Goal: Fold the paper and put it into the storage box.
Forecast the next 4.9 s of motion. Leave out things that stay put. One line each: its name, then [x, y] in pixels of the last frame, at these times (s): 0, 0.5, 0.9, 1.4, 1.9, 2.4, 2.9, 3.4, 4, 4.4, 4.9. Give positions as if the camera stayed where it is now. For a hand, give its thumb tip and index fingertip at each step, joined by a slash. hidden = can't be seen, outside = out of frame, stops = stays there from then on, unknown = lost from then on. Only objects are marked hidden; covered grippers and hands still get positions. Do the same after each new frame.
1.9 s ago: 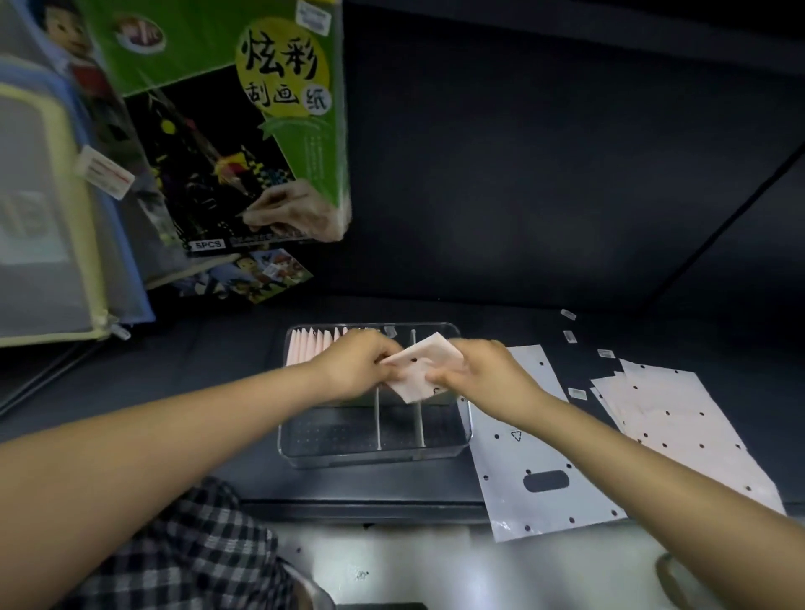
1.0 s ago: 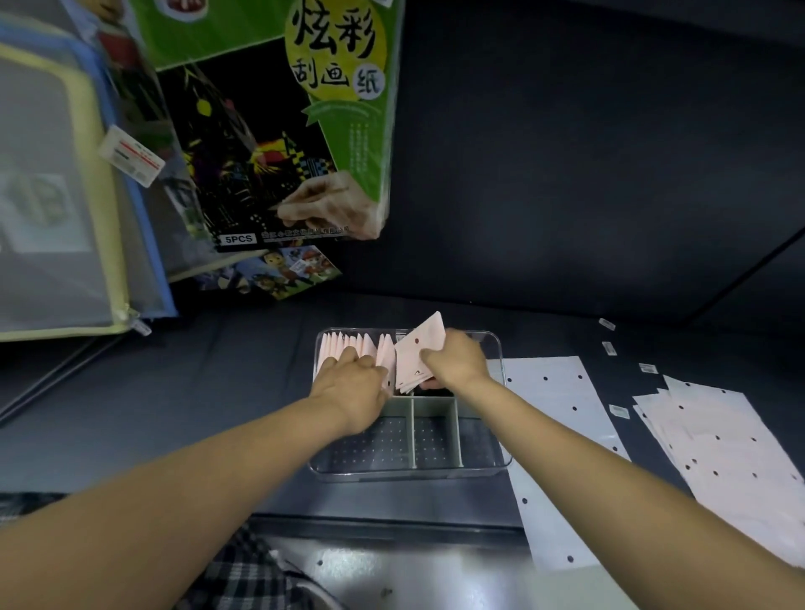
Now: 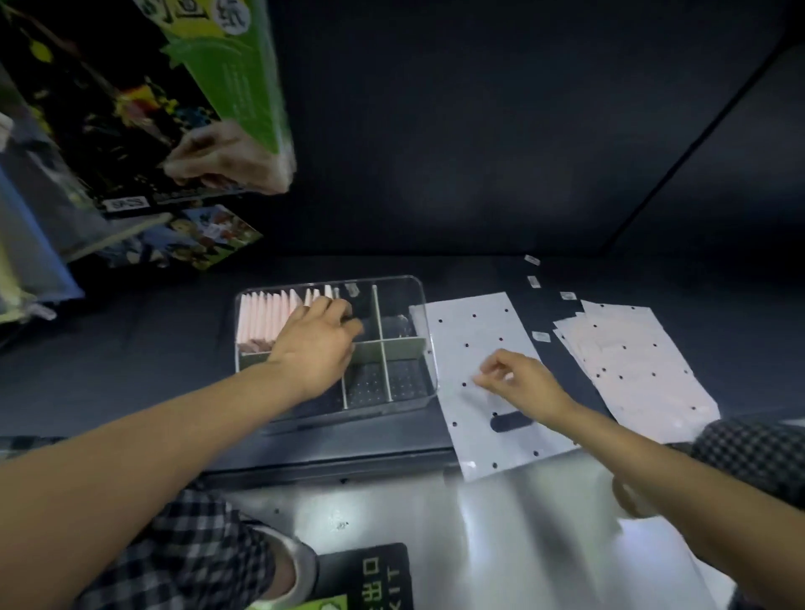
pink dotted paper bag: [488, 381] [496, 387] [530, 388] [516, 374] [511, 374] [509, 376] [507, 374] [524, 400] [509, 399] stops
left hand: [355, 343]/[362, 323] [462, 490]/[479, 429] [503, 432]/[511, 422] [508, 410]/[518, 378] [492, 448]/[485, 396] [490, 423]/[480, 396] [494, 415]/[491, 391] [499, 373]/[514, 344] [510, 447]/[512, 402] [509, 451]/[510, 410] [513, 434]/[504, 416]
right hand: [475, 378]/[482, 375] [580, 490]/[560, 463] [584, 409]/[594, 410] [560, 332]/[558, 315] [555, 444]/[548, 418] [553, 434]/[545, 407] [569, 430]/[566, 419] [552, 377]/[548, 380] [524, 425]/[517, 390] [574, 446]/[570, 426] [543, 446]/[551, 452]

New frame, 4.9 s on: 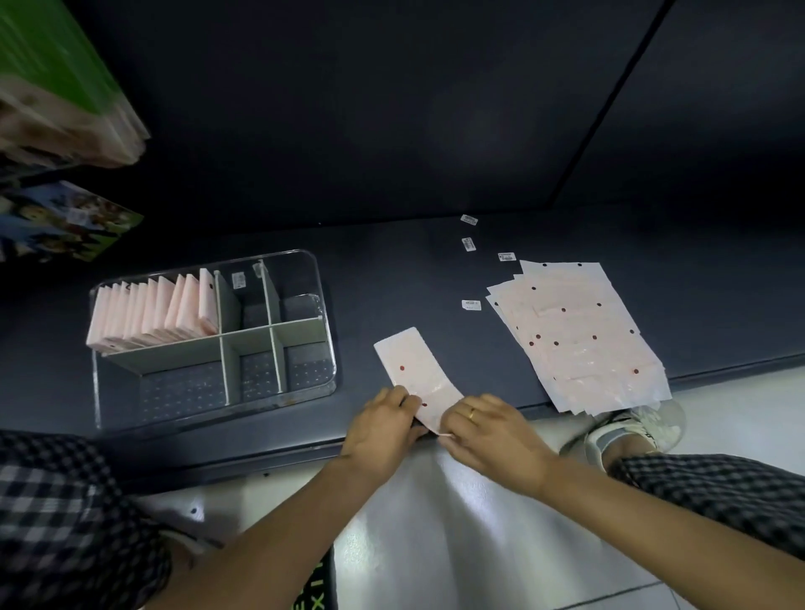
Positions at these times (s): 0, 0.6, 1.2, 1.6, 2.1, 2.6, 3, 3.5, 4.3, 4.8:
pink dotted paper bag: [419, 377] [419, 366] [418, 370] [418, 372] [417, 369] [323, 328] [265, 301] [234, 281] [199, 300] [206, 297]
left hand: [424, 416]/[420, 397] [400, 389]/[395, 386] [424, 445]/[427, 388] [405, 460]/[405, 397] [411, 436]/[406, 389] [292, 341]/[291, 344] [215, 318]/[222, 292] [178, 308]/[187, 305] [172, 309]/[181, 275] [280, 299]/[292, 274]
right hand: [443, 431]/[456, 436] [433, 371]/[442, 378] [436, 378]/[436, 359] [438, 433]/[434, 395] [463, 412]/[449, 409] [347, 315]/[351, 318] [264, 293]/[266, 293] [231, 270]/[240, 268] [185, 281]/[201, 310] [376, 305]/[390, 314]

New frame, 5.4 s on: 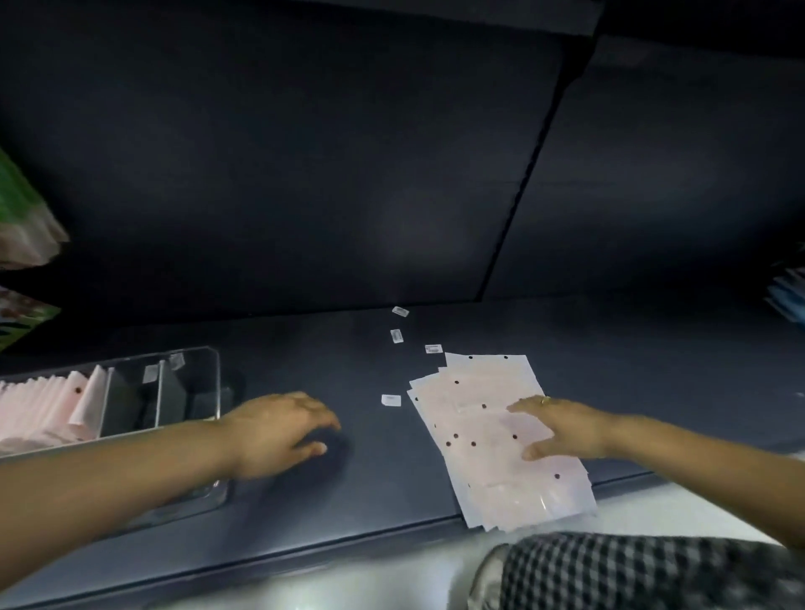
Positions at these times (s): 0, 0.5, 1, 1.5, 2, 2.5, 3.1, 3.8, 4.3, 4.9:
pink dotted paper bag: [509, 447] [501, 450] [475, 448] [374, 452] [366, 455] [367, 438] [367, 435] [370, 434] [370, 433] [368, 443]
left hand: [334, 436]/[352, 414] [363, 472]/[380, 442] [387, 470]/[397, 439] [338, 448]/[340, 416] [310, 445]/[327, 442] [364, 505]/[359, 464] [353, 483]/[340, 451] [372, 481]/[362, 441] [376, 486]/[367, 450] [346, 469]/[353, 458]
right hand: [520, 454]/[507, 403] [497, 459]/[486, 443] [451, 432]/[442, 421] [380, 512]/[381, 434] [395, 461]/[402, 475] [397, 390]/[391, 406] [402, 468]/[389, 440] [396, 423]/[398, 422] [429, 466]/[408, 444] [376, 466]/[367, 449]

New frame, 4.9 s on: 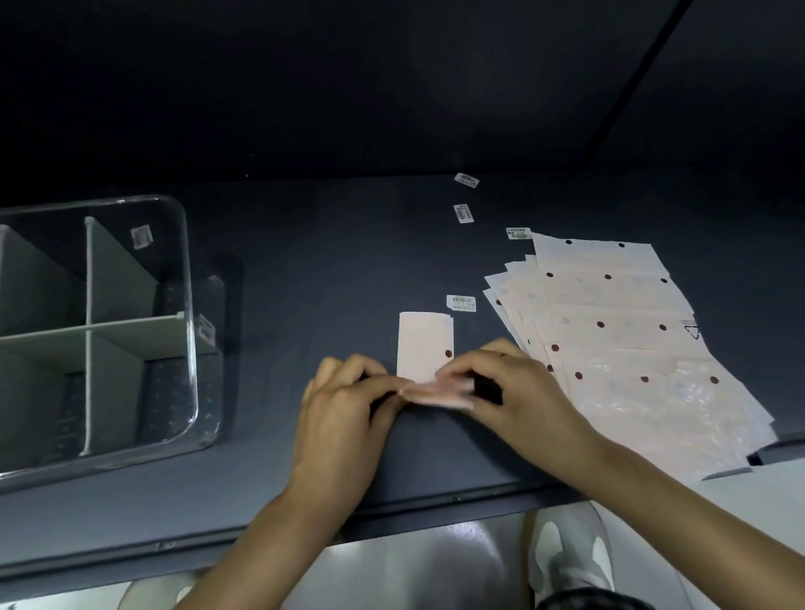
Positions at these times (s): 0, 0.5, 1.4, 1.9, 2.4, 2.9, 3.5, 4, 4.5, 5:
pink dotted paper bag: [428, 362] [428, 350] [430, 373] [440, 373] [61, 308] [42, 376] [25, 390] [33, 392] [40, 405] [40, 405]
left hand: [398, 399]/[409, 383] [403, 381]/[389, 363] [462, 483]/[462, 376] [335, 475]/[364, 371] outside outside outside outside/[14, 427] outside/[336, 476] [357, 558]/[348, 477]
right hand: [447, 398]/[432, 372] [435, 360]/[455, 341] [411, 348]/[389, 333] [439, 371]/[438, 365] outside outside [10, 443]/[38, 449] [577, 431]/[587, 379] [601, 431]/[621, 395] [627, 398]/[607, 397]

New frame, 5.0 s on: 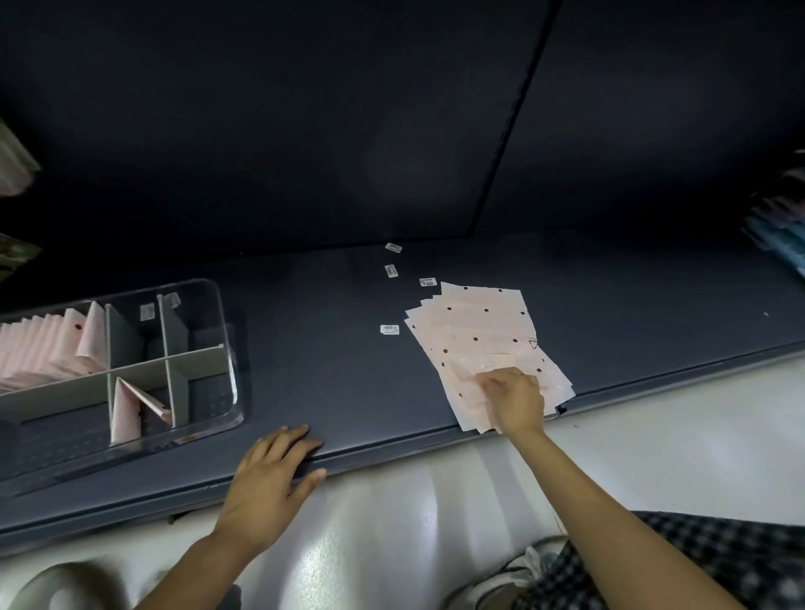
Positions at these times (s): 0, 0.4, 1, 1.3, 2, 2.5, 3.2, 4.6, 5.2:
pink dotted paper bag: [491, 367] [425, 368] [337, 405] [336, 410] [339, 405] [340, 404] [338, 391] [339, 392] [331, 392]
left hand: [328, 465]/[321, 437] [343, 463]/[335, 403] [305, 454]/[272, 396] [328, 478]/[313, 421] [324, 480]/[316, 421] [321, 435]/[317, 417] [295, 406]/[281, 369] [352, 442]/[346, 395] [342, 438]/[339, 404]
right hand: [486, 378]/[477, 380] [417, 403]/[412, 409] [315, 357]/[313, 367] [314, 365]/[312, 380] [365, 464]/[371, 436] [414, 467]/[389, 445] [378, 367]/[384, 373] [398, 416]/[389, 408] [382, 425]/[380, 422]

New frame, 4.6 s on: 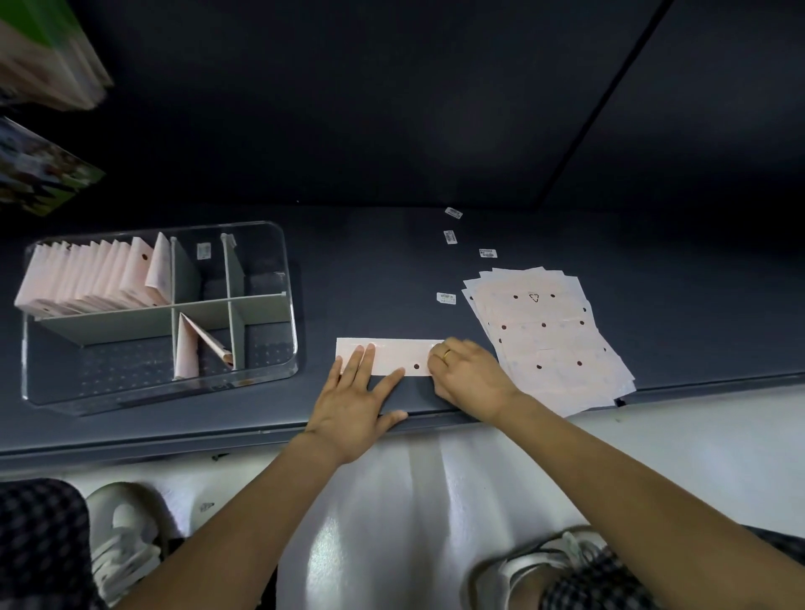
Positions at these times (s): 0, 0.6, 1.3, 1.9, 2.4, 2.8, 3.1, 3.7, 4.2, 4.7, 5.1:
pink dotted paper bag: [197, 342] [197, 342] [197, 342] [197, 342] [197, 342] [197, 342] [197, 342] [186, 326] [191, 326] [180, 328] [185, 341]
pink dotted paper bag: [392, 356] [385, 354] [394, 368] [393, 366] [394, 370] [385, 384] [341, 359] [252, 350] [199, 330] [186, 330] [186, 342]
left hand: [405, 407]/[400, 360] [395, 402]/[392, 367] [374, 383]/[370, 384] [408, 434]/[402, 374] [401, 447]/[409, 387] [353, 454]/[366, 396] [331, 373]/[329, 360] [222, 345]/[226, 327] [198, 349]/[206, 349] [177, 362]/[187, 343] [191, 372]/[191, 358]
right hand: [451, 387]/[444, 378] [437, 394]/[436, 391] [402, 377]/[411, 384] [404, 371]/[418, 361] [396, 361]/[392, 331] [394, 373]/[402, 367] [351, 356]/[368, 332] [263, 338]/[264, 342] [213, 320]/[215, 326] [212, 343]/[192, 357] [316, 339]/[308, 332]

